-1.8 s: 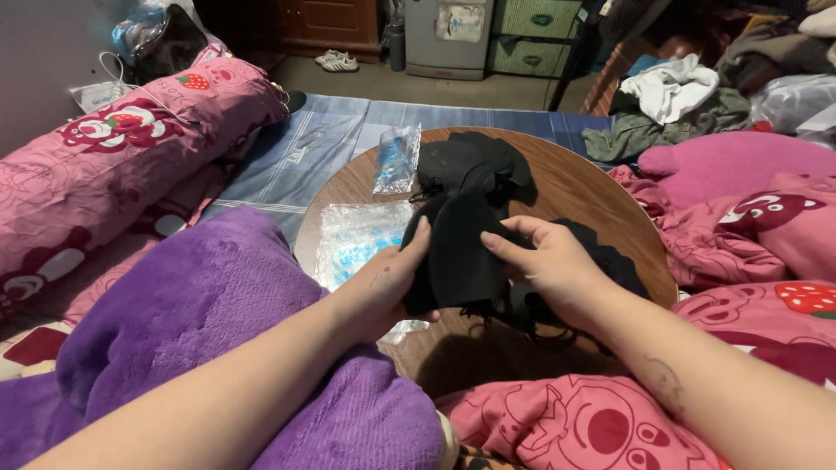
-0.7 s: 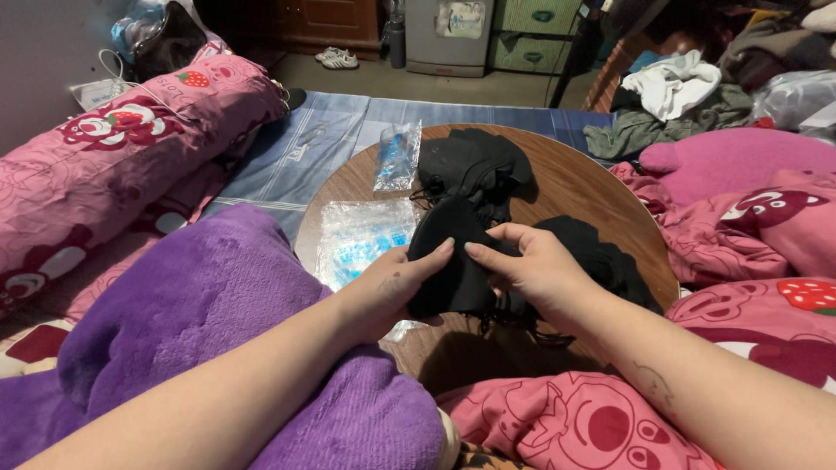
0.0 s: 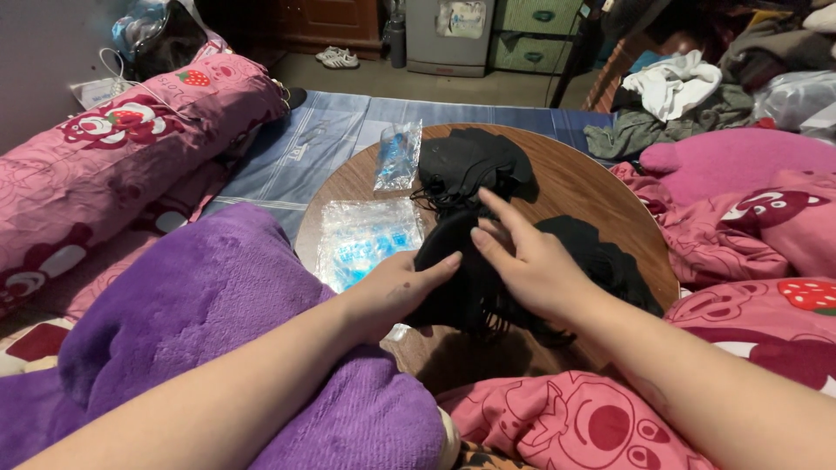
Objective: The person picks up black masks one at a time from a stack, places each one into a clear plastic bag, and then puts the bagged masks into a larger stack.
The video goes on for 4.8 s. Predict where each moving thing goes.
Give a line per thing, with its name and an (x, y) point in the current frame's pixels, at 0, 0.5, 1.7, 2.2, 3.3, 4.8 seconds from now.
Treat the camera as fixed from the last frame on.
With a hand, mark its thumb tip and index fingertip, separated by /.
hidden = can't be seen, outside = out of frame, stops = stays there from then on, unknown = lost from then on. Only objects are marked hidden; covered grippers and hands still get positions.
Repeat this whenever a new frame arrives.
bunch of black masks: (453, 274) (453, 265) (431, 249) (431, 250) (431, 254) (448, 275)
black face mask: hidden (557, 241) (515, 271) (515, 270) (504, 212) (457, 257)
left hand: (471, 256)/(459, 283) (469, 250)/(457, 278) (431, 228)/(426, 253) (432, 228)/(426, 252) (433, 230)/(426, 254) (419, 197)/(457, 249)
right hand: (478, 231)/(479, 192) (465, 278)/(475, 212) (525, 277)/(544, 247) (526, 274)/(545, 246) (525, 205)/(530, 199) (478, 240)/(488, 239)

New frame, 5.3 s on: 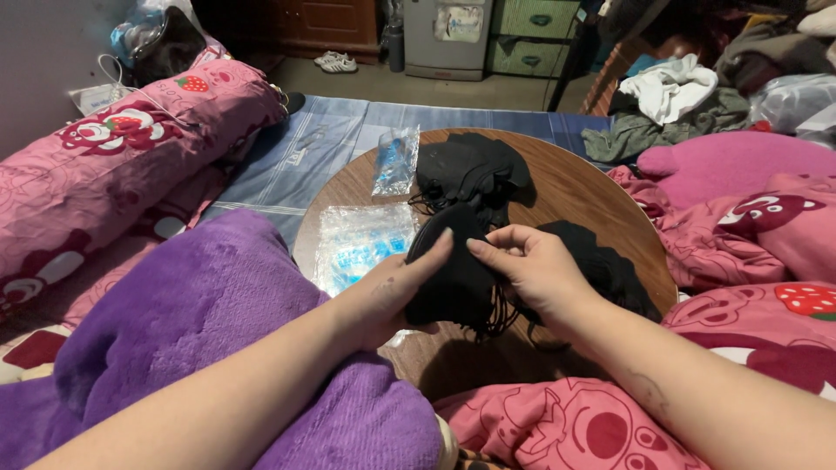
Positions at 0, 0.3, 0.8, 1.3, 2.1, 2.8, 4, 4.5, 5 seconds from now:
bunch of black masks: (452, 274) (452, 271) (456, 277) (453, 275) (465, 286) (494, 259) (498, 270) (465, 288) (488, 272)
clear plastic bag: hidden hidden hidden hidden (376, 260) (388, 273) (396, 282) (414, 233) (447, 320)
left hand: (461, 230)/(461, 269) (464, 248)/(457, 275) (471, 261)/(459, 286) (466, 249)/(454, 286) (477, 253)/(476, 310) (416, 321)/(384, 294) (388, 296)/(383, 295) (452, 275)/(434, 257) (467, 277)/(471, 271)
right hand: (470, 245)/(479, 249) (464, 246)/(479, 242) (468, 234)/(479, 193) (463, 271)/(466, 191) (460, 268)/(450, 261) (499, 236)/(498, 240) (499, 249)/(495, 248) (478, 252)/(456, 254) (492, 233)/(474, 255)

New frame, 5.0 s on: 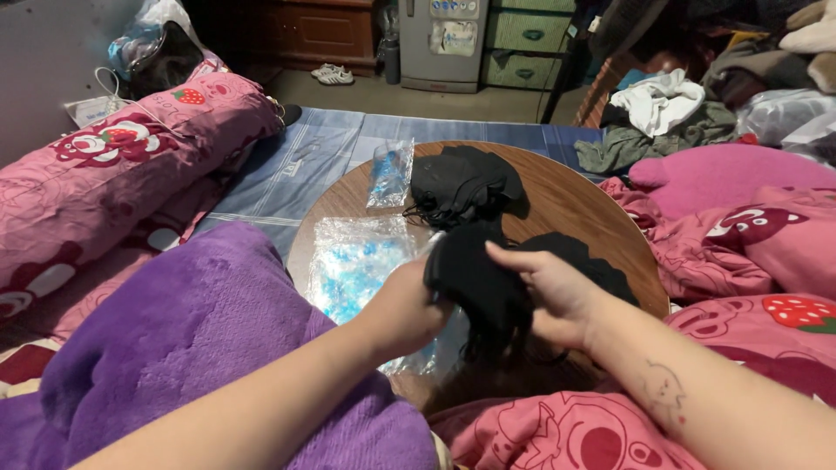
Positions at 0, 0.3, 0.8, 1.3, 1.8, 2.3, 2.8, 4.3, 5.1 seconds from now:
bunch of black masks: (479, 285) (512, 252) (498, 268) (504, 291) (507, 302) (524, 303) (519, 280) (478, 290) (484, 315)
clear plastic bag: (438, 333) (456, 273) (434, 262) (437, 245) (446, 252) (462, 264) (466, 268) (471, 226) (442, 225)
left hand: (458, 290)/(462, 283) (431, 252)/(428, 290) (411, 225)/(413, 238) (385, 219)/(411, 219) (365, 221)/(392, 229) (333, 250)/(366, 242) (394, 259)/(413, 292) (439, 254)/(458, 240) (451, 260)/(467, 223)
right hand: (483, 245)/(466, 267) (524, 198)/(498, 214) (507, 223)/(488, 238) (500, 260)/(495, 266) (497, 276)/(495, 283) (510, 274)/(511, 281) (514, 252)/(515, 256) (479, 288)/(462, 240) (486, 284)/(484, 258)

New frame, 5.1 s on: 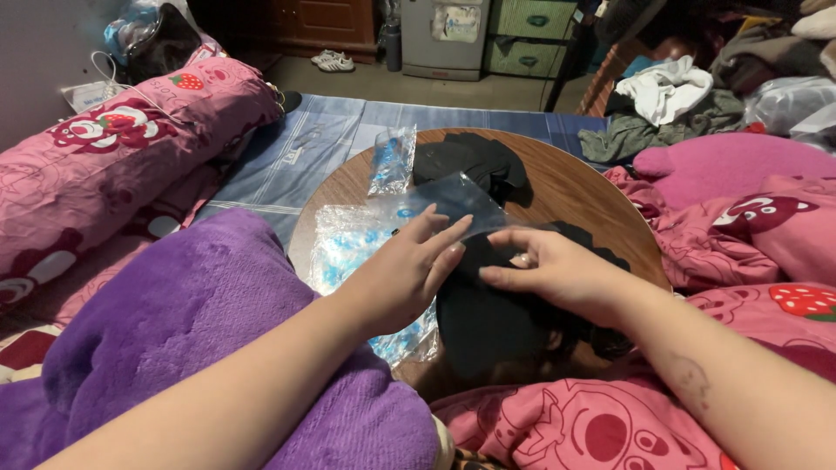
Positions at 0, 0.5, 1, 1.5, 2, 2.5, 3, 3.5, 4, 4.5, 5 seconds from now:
bunch of black masks: (487, 303) (503, 278) (503, 263) (474, 234) (465, 234) (473, 232) (486, 264) (478, 280) (463, 215) (492, 233) (485, 261)
clear plastic bag: (447, 211) (447, 206) (458, 214) (465, 219) (471, 230) (497, 235) (512, 273) (504, 285) (482, 211) (502, 219) (493, 259)
left hand: (456, 247)/(472, 210) (469, 260)/(496, 225) (464, 255)/(484, 221) (492, 271)/(510, 242) (513, 278)/(531, 259) (537, 303)/(553, 267) (441, 223)/(445, 252) (462, 253)/(460, 268) (413, 197)/(429, 206) (430, 209)/(445, 221) (469, 251)/(462, 260)
right hand: (490, 272)/(488, 246) (491, 238)/(491, 242) (491, 240)/(492, 247) (488, 244)/(487, 245) (496, 262)/(492, 249) (501, 236)/(501, 239) (493, 254)/(497, 244) (488, 291)/(486, 261) (541, 252)/(520, 252) (545, 180)/(517, 192) (518, 208)/(502, 235)

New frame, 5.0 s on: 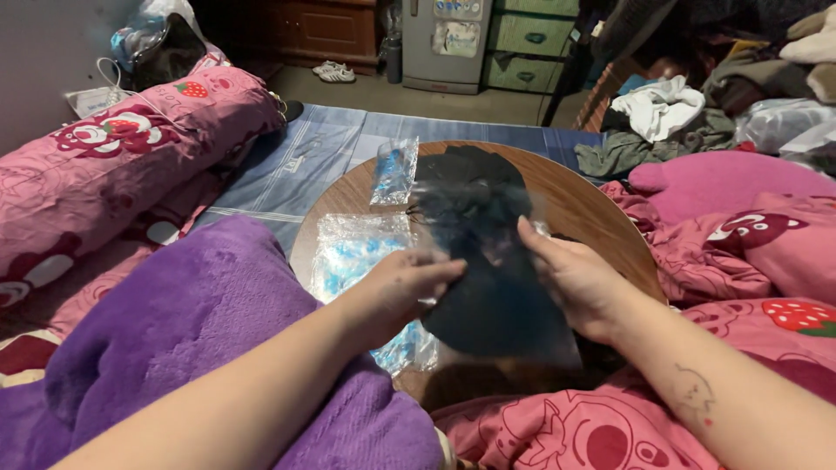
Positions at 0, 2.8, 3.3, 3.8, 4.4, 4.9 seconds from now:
left hand: (471, 264)/(463, 273) (447, 285)/(440, 312) (452, 290)/(436, 315) (432, 299)/(430, 314) (453, 309)/(426, 324) (450, 306)/(428, 321)

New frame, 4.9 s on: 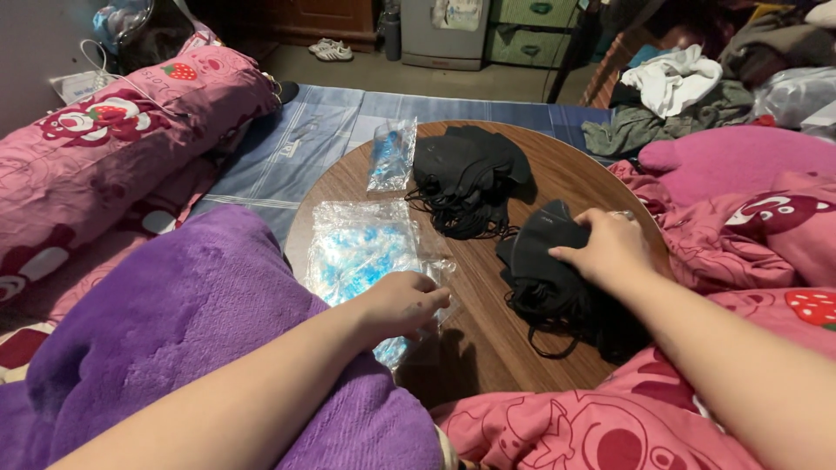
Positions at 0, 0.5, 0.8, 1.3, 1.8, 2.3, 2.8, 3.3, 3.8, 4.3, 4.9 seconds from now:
black face mask: (546, 242) (544, 246) (542, 246) (545, 244) (538, 224) (464, 250) (443, 244) (438, 252) (434, 251) (432, 251) (419, 243)
black face mask: hidden hidden hidden hidden hidden hidden (533, 260) (542, 250) (541, 250) (541, 228) (473, 236)
left hand: (462, 289)/(438, 304) (460, 291)/(438, 305) (460, 291)/(440, 307) (459, 291)/(441, 306) (458, 272)/(444, 300) (466, 235)/(480, 260) (433, 225)/(444, 251) (429, 225)/(446, 258) (429, 227)/(441, 255) (429, 228)/(442, 255) (435, 215)/(455, 252)
right hand: (551, 256)/(579, 225) (555, 258)/(571, 227) (554, 258)/(575, 236) (562, 255)/(582, 232) (560, 219)/(571, 207) (488, 238)/(497, 235) (525, 239)/(528, 240) (551, 250)/(579, 226) (553, 257)/(583, 234) (560, 224)/(577, 214) (498, 226)/(501, 219)

